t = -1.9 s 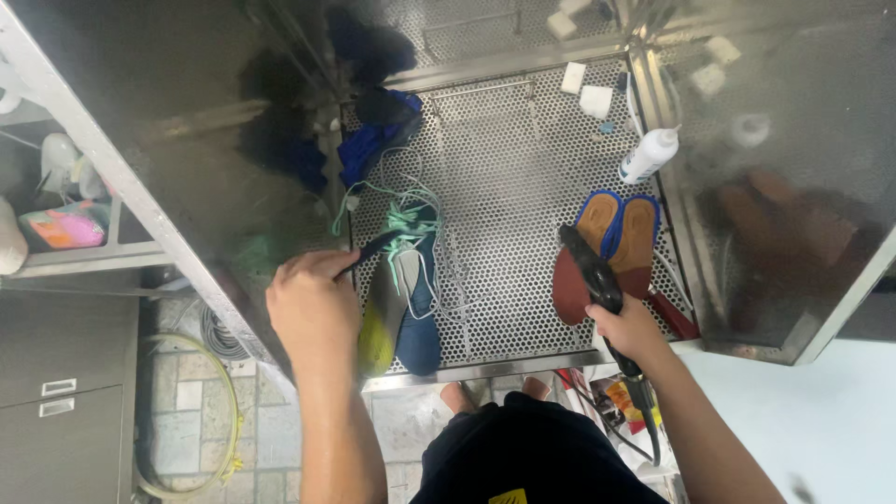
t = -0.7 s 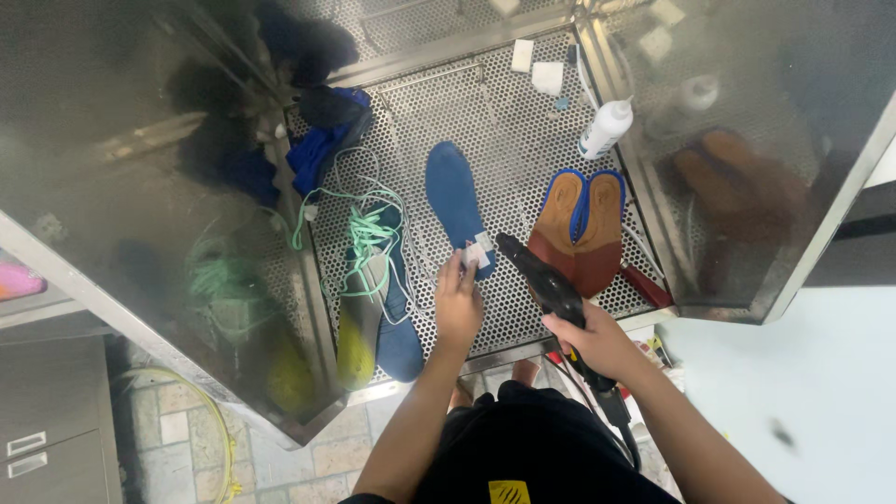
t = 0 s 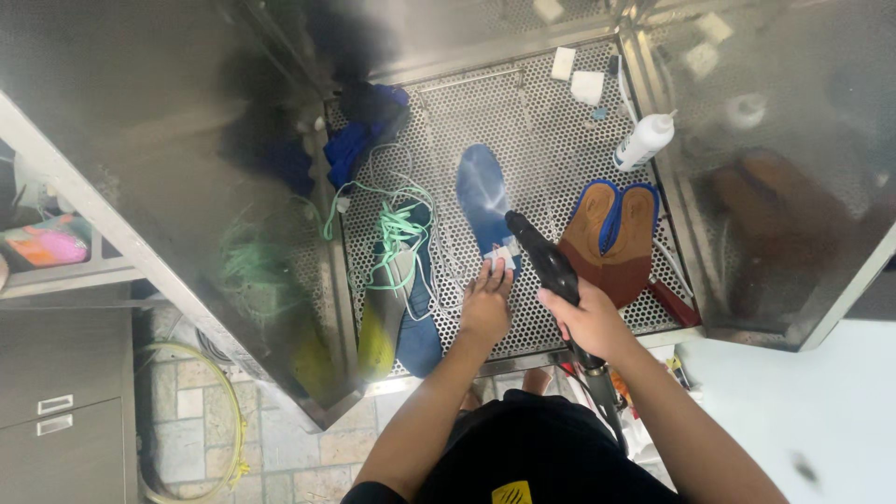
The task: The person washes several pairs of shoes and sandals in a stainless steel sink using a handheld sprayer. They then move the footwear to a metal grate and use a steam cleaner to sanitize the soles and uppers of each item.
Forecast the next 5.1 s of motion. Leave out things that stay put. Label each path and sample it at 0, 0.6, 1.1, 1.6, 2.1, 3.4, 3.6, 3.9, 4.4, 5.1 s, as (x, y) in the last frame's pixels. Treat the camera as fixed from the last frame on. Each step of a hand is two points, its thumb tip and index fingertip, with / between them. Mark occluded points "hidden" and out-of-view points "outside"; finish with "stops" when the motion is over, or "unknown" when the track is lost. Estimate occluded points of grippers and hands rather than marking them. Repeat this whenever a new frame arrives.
black steam cleaner gun: (552, 269) (547, 236) (536, 254) (561, 283) (574, 289) (524, 268) (522, 270) (520, 269) (532, 268) (536, 273)
blue insole with logo and purple underside: (486, 207) (481, 210) (482, 202) (446, 207) (454, 212) (468, 230) (466, 227) (463, 228) (455, 216) (477, 231)
left hand: (505, 304)/(507, 269) (494, 303)/(504, 270) (493, 301)/(505, 268) (461, 258)/(476, 233) (444, 191)/(427, 186) (500, 302)/(501, 260) (500, 302)/(501, 261) (499, 304)/(500, 263) (497, 276)/(488, 244) (497, 295)/(488, 262)
right hand: (543, 294)/(549, 303) (537, 263)/(544, 276) (531, 281)/(540, 297) (558, 323)/(557, 319) (563, 339)/(561, 328) (517, 297)/(528, 307) (515, 300)/(524, 311) (513, 298)/(521, 310) (531, 305)/(533, 307) (531, 300)/(542, 316)

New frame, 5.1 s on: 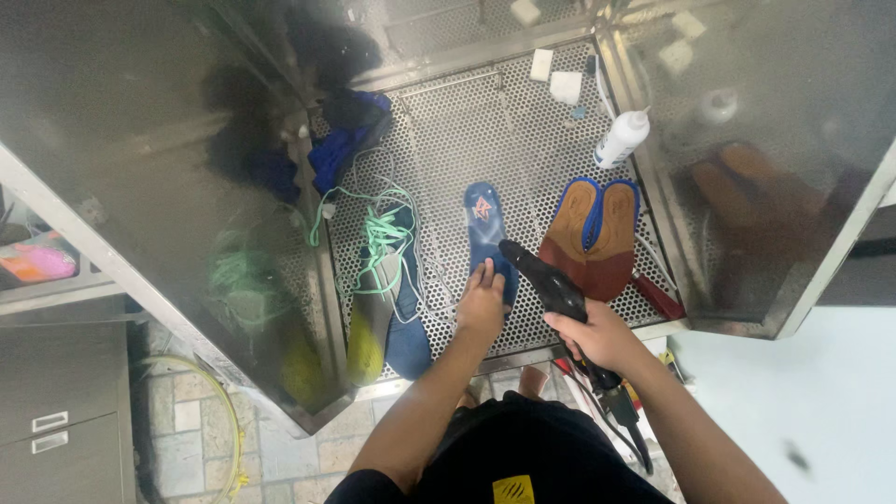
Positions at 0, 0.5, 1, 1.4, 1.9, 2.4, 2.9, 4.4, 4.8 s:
black steam cleaner gun: (554, 290) (549, 284) (547, 280) (547, 274) (539, 279) (551, 279) (551, 273) (540, 279) (565, 308)
left hand: (509, 309)/(499, 276) (508, 312)/(497, 268) (507, 314)/(497, 268) (506, 312)/(497, 268) (505, 311)/(496, 268) (503, 310)/(493, 268) (504, 309)/(494, 267) (500, 299)/(492, 267) (457, 212)/(444, 205)
right hand: (549, 318)/(560, 333) (541, 313)/(553, 329) (540, 306)/(550, 324) (539, 301)/(548, 321) (532, 306)/(544, 325) (542, 305)/(548, 317) (537, 297)/(544, 310) (536, 314)/(538, 319) (563, 341)/(562, 345)

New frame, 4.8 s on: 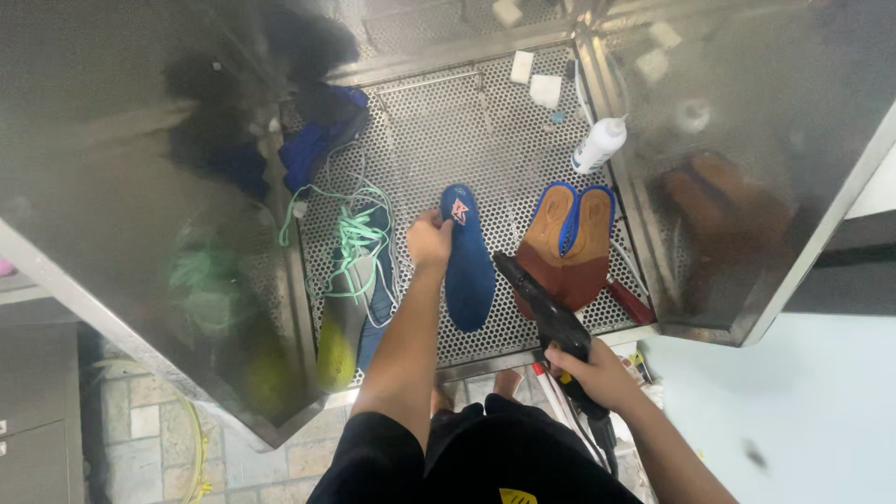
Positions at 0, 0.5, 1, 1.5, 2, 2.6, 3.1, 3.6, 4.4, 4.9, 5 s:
black steam cleaner gun: (554, 319) (541, 318) (542, 317) (534, 302) (580, 308) (608, 326) (585, 333) (574, 336) (582, 325) (551, 312) (546, 309)
blue insole with logo and purple underside: (466, 258) (485, 277) (485, 277) (477, 269) (464, 235) (503, 260) (441, 270) (415, 230) (474, 215) (475, 234) (475, 235)
left hand: (450, 220)/(437, 213) (443, 240)/(443, 245) (438, 227)/(431, 228) (474, 277)/(451, 247) (450, 230)/(441, 222) (502, 258)/(517, 250) (436, 271)/(448, 268) (383, 219)/(402, 231) (460, 230)/(449, 217) (497, 304)/(490, 282) (495, 305)/(489, 285)
right hand: (551, 353)/(551, 356) (532, 345)/(538, 356) (535, 344)/(541, 357) (525, 329)/(534, 342) (564, 345)/(566, 345) (593, 367)/(593, 360) (572, 370)/(573, 370) (564, 370)/(566, 370) (567, 358)/(567, 356) (540, 340)/(556, 364) (536, 333)/(552, 359)

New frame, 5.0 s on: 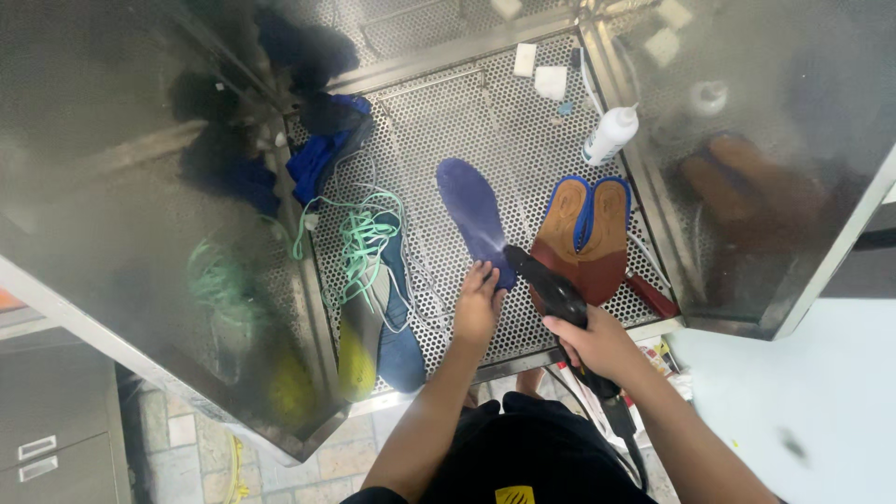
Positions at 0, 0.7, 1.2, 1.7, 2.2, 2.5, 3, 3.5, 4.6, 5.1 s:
black steam cleaner gun: (557, 295) (567, 327) (573, 332) (585, 325) (583, 318) (611, 322) (620, 327) (609, 333) (597, 313) (551, 308)
blue insole with logo and purple underside: (476, 221) (472, 219) (478, 220) (476, 223) (478, 237) (481, 242) (496, 243) (567, 261) stops
yellow and grey insole: (361, 326) (361, 326) (361, 326) (361, 326) (361, 326) (361, 326) (361, 326) (361, 326) (411, 278) (457, 227)
left hand: (502, 292)/(494, 272) (499, 287)/(471, 254) (465, 270)/(470, 233) (491, 282)/(489, 248) (491, 284)/(477, 253) (456, 243)/(451, 234) (482, 272)/(483, 269) (485, 308)/(481, 296) (394, 283)/(388, 279) (490, 301)/(482, 266)
right hand: (548, 321)/(567, 346) (560, 359)/(584, 385) (567, 366)/(588, 387) (572, 355)/(581, 372) (573, 354)/(575, 358) (596, 360)/(596, 360) (610, 367)/(607, 362) (601, 374)/(601, 380) (589, 348)/(595, 365) (542, 338)/(560, 360)

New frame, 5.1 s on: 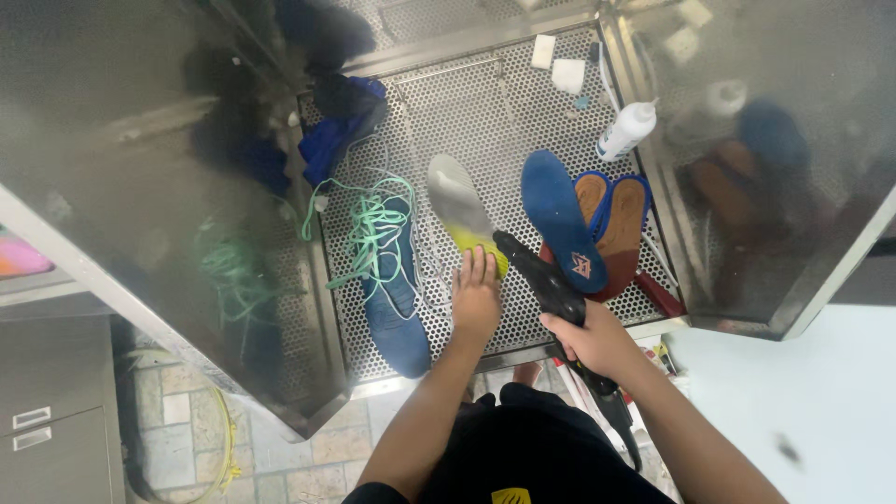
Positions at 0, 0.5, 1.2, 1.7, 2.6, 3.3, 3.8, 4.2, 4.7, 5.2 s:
black steam cleaner gun: (552, 290) (522, 277) (525, 256) (552, 271) (570, 308) (540, 292) (587, 296) (611, 333) (569, 336) (566, 326)
yellow and grey insole: (465, 217) (465, 221) (465, 222) (460, 218) (482, 229) (480, 221) (476, 231) (560, 241) stops
yellow and grey insole: (388, 266) (388, 266) (388, 266) (388, 266) (388, 266) (388, 266) (388, 266) (388, 266) (383, 300) (354, 325)
left hand: (496, 289)/(488, 255) (485, 291)/(493, 258) (482, 293)/(493, 258) (478, 267)/(486, 233) (507, 294)/(499, 268) (504, 296)/(502, 267) (484, 250)/(458, 225) (529, 250)/(510, 227) (394, 343)/(366, 326) (344, 324)/(329, 311)
right hand: (543, 318)/(561, 339) (515, 302)/(527, 317) (516, 280)/(529, 298) (544, 307)/(549, 314) (563, 340)/(574, 352) (533, 319)/(551, 337) (578, 334)/(579, 334) (599, 374)/(597, 367) (566, 377)/(568, 375) (559, 364)/(562, 362)

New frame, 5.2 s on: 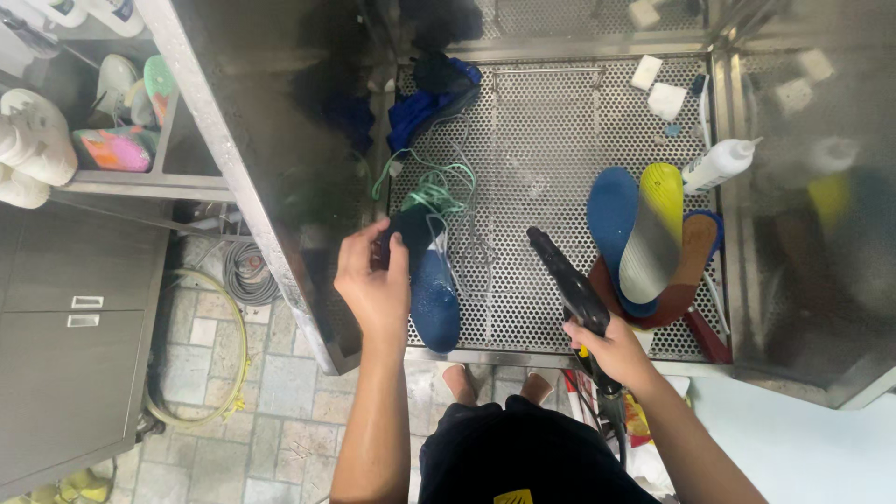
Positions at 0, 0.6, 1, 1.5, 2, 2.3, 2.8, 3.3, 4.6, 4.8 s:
black steam cleaner gun: (580, 297) (572, 291) (564, 286) (550, 282) (540, 253) (539, 247) (531, 250) (547, 256) (546, 258) (541, 261)
yellow and grey insole: (409, 231) (473, 223) (486, 213) (490, 206) (490, 205) (489, 210) (490, 212) (491, 204) (486, 219) (485, 213)
left hand: (394, 241)/(384, 227) (452, 238)/(437, 220) (471, 232)/(459, 232) (502, 287)/(510, 258) (500, 285)/(509, 264) (499, 285)/(510, 266) (503, 288)/(513, 266) (499, 282)/(512, 259) (485, 229)/(456, 199) (509, 267)/(503, 240)
right hand: (569, 329)/(571, 330) (562, 322)/(564, 324) (553, 316)/(556, 323) (539, 305)/(552, 320) (530, 278)/(542, 295) (529, 270)/(539, 287) (523, 273)/(528, 286) (538, 279)/(548, 299) (538, 288)/(543, 295) (531, 287)/(541, 299)

